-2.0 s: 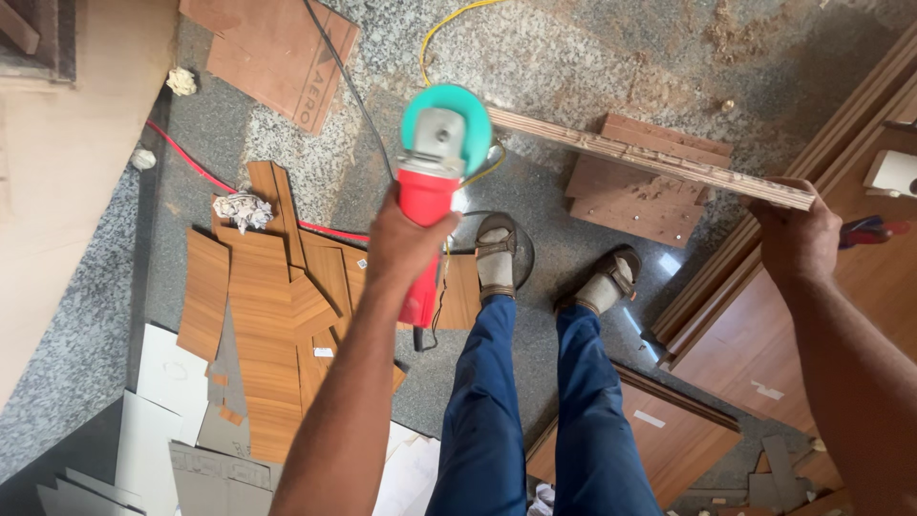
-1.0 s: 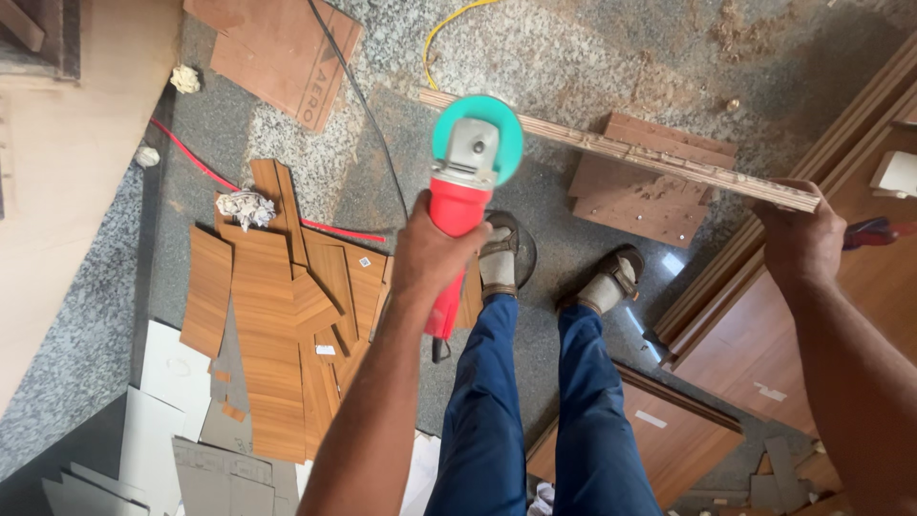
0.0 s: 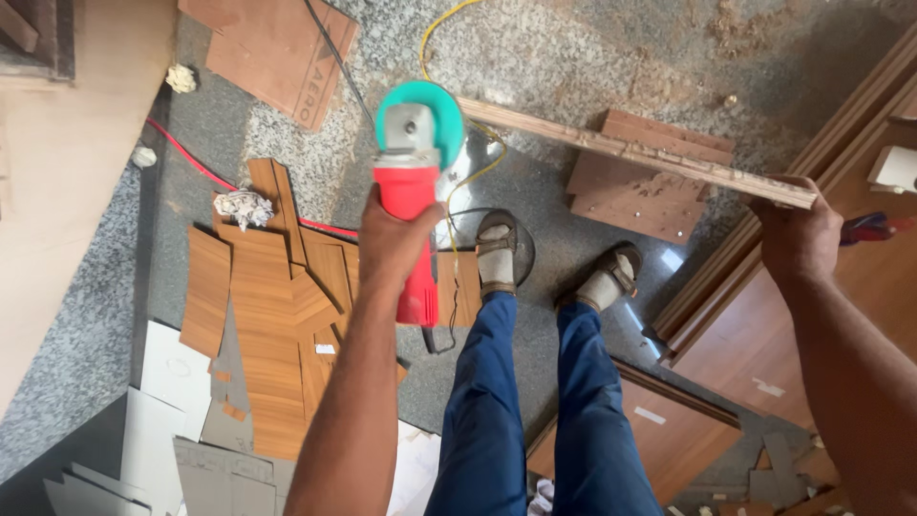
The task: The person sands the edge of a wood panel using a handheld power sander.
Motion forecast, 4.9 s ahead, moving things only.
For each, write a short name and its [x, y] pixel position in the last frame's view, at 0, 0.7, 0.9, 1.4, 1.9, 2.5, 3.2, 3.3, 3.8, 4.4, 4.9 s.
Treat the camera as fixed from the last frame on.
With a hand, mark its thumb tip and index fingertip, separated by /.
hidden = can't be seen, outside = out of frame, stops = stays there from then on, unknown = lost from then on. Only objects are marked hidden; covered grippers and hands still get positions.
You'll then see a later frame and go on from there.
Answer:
red power sander with green disc: [410, 186] [461, 205] [487, 212] [457, 201] [530, 224] [539, 233] [513, 223] [532, 233] [544, 233] [567, 233] [511, 212]
left hand: [441, 203]/[409, 179] [490, 228]/[456, 204] [515, 232]/[477, 204] [487, 223]/[452, 201] [560, 248]/[521, 218] [568, 257]/[525, 225] [545, 247]/[505, 221] [563, 253]/[525, 224] [580, 254]/[538, 227] [599, 260]/[557, 231] [546, 234]/[505, 205]

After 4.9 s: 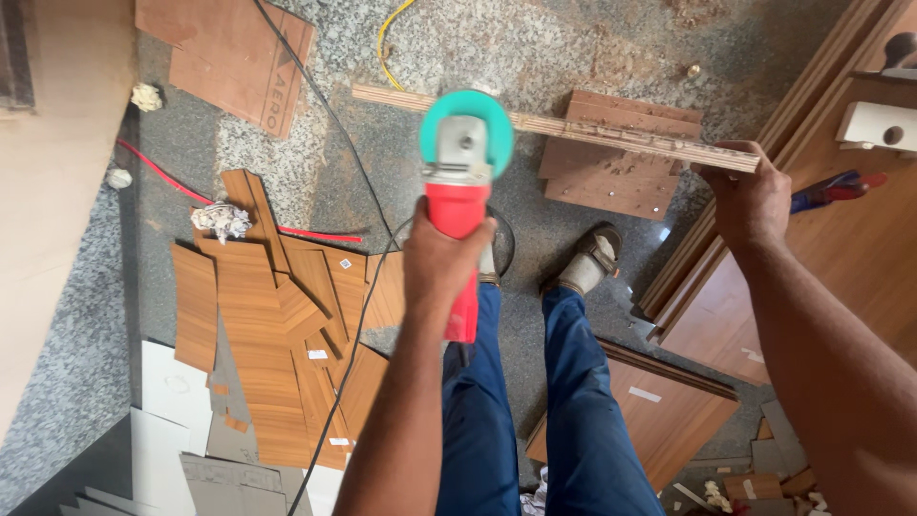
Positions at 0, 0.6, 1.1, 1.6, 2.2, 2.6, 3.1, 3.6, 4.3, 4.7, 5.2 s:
red power sander with green disc: [457, 201] [473, 201] [360, 190] [398, 192] [427, 204] [354, 189] [372, 189] [474, 215] [510, 220] [488, 221] [486, 224]
left hand: [493, 220]/[453, 194] [503, 226]/[462, 196] [396, 206]/[363, 184] [429, 217]/[396, 189] [452, 230]/[416, 202] [389, 206]/[355, 182] [405, 210]/[374, 183] [503, 237]/[467, 212] [538, 242]/[492, 209] [520, 237]/[479, 213] [517, 240]/[475, 217]

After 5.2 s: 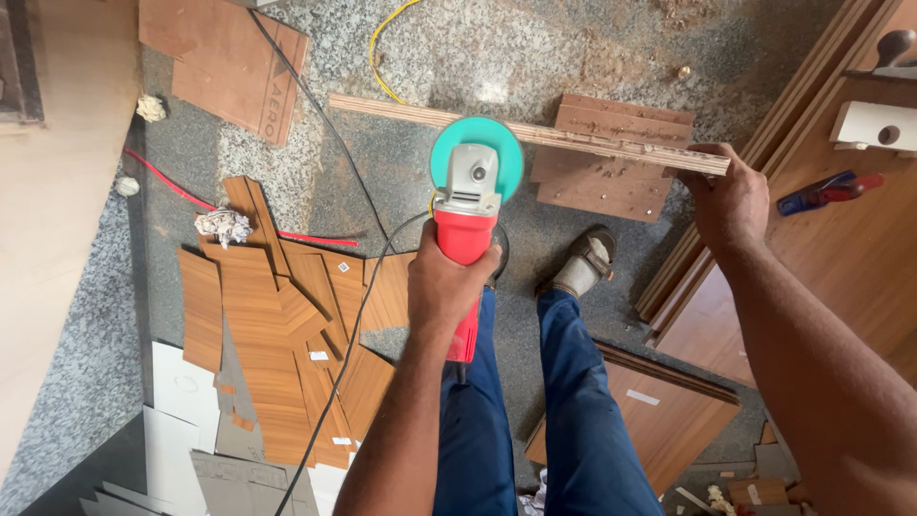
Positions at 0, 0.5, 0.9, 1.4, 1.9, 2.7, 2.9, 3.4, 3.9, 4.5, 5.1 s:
red power sander with green disc: [464, 231] [472, 236] [489, 232] [494, 232] [553, 248] [606, 263] [588, 259] [600, 257] [637, 250] [612, 237] [576, 243]
plywood panel: [530, 135] [531, 134] [526, 134] [517, 133] [508, 132] [497, 128] stops
left hand: [494, 247]/[455, 224] [500, 256]/[459, 230] [522, 252]/[481, 224] [533, 248]/[491, 221] [593, 271]/[544, 236] [641, 286]/[595, 248] [628, 282]/[581, 245] [635, 280]/[586, 243] [664, 276]/[618, 237] [648, 260]/[601, 226] [619, 265]/[568, 229]
right hand: [678, 170]/[690, 154] [678, 171]/[689, 155] [675, 172]/[687, 153] [671, 171]/[678, 151] [670, 172]/[677, 147] [671, 175]/[674, 145] [668, 176]/[672, 146] [667, 180]/[670, 147] [671, 173]/[675, 142] [668, 180]/[672, 147] [663, 179]/[669, 149]

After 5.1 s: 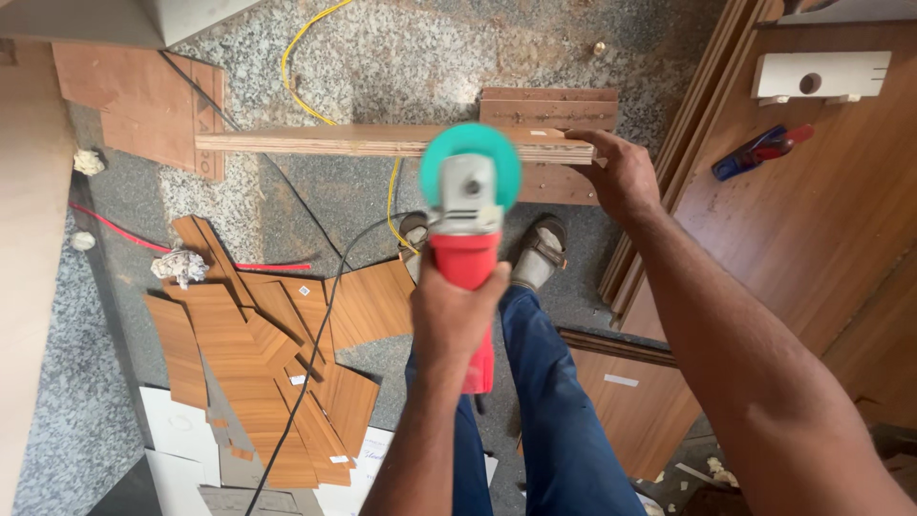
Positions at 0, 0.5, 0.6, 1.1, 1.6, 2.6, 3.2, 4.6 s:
red power sander with green disc: [464, 251] [456, 260] [438, 260] [464, 264] [476, 267] [530, 248] [498, 254] [437, 256]
plywood panel: [396, 145] [398, 145] [396, 146] [396, 147] [399, 146] [399, 150] [416, 144] [430, 148]
left hand: [507, 267]/[458, 237] [497, 274]/[454, 248] [482, 272]/[437, 247] [507, 278]/[464, 251] [513, 282]/[468, 253] [560, 269]/[516, 235] [527, 274]/[484, 242] [470, 270]/[427, 243]
right hand: [571, 167]/[572, 137] [570, 167]/[571, 134] [572, 167]/[572, 135] [573, 171]/[571, 136] [572, 170]/[572, 136] [586, 155]/[578, 129] [578, 161]/[584, 135] [580, 157]/[591, 139]

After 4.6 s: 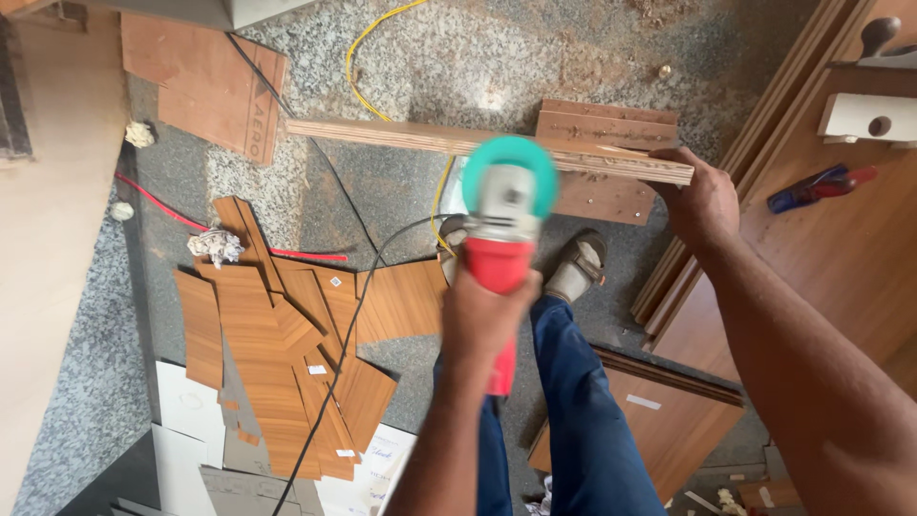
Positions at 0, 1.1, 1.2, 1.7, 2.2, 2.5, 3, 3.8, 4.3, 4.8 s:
red power sander with green disc: [499, 258] [521, 269] [499, 263] [436, 262] [427, 259] [453, 265] [460, 265] [409, 247] [456, 253] [464, 254]
left hand: [533, 276]/[488, 244] [548, 290]/[505, 258] [529, 286]/[486, 253] [467, 277]/[426, 254] [462, 277]/[420, 257] [482, 282]/[439, 255] [488, 283]/[442, 249] [449, 261]/[407, 239] [488, 269]/[447, 237] [491, 276]/[453, 242]

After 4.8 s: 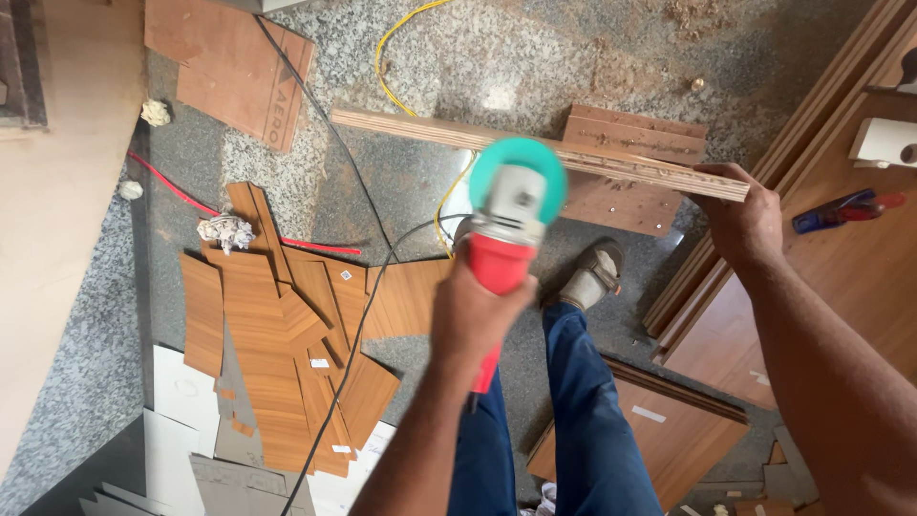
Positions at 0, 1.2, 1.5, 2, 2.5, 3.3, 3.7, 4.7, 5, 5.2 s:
red power sander with green disc: [500, 255] [500, 253] [541, 263] [562, 260] [573, 259] [593, 251] [509, 236] [483, 243] [419, 237] [375, 232]
plywood panel: [542, 152] [538, 150] [539, 148] [525, 144] [518, 143] [529, 146] [533, 146] [550, 158] [565, 161] [574, 161]
left hand: [528, 280]/[488, 242] [537, 273]/[493, 239] [572, 285]/[529, 249] [594, 284]/[550, 247] [610, 287]/[561, 247] [623, 277]/[578, 238] [550, 258]/[503, 225] [515, 265]/[474, 228] [448, 257]/[413, 233] [407, 247]/[376, 221]
right hand: [687, 186]/[698, 172] [693, 184]/[702, 173] [689, 185]/[699, 171] [686, 189]/[700, 171] [682, 193]/[696, 169] [692, 189]/[706, 168] [693, 185]/[705, 170] [697, 189]/[704, 175] [698, 193]/[706, 181] [704, 194]/[714, 178]

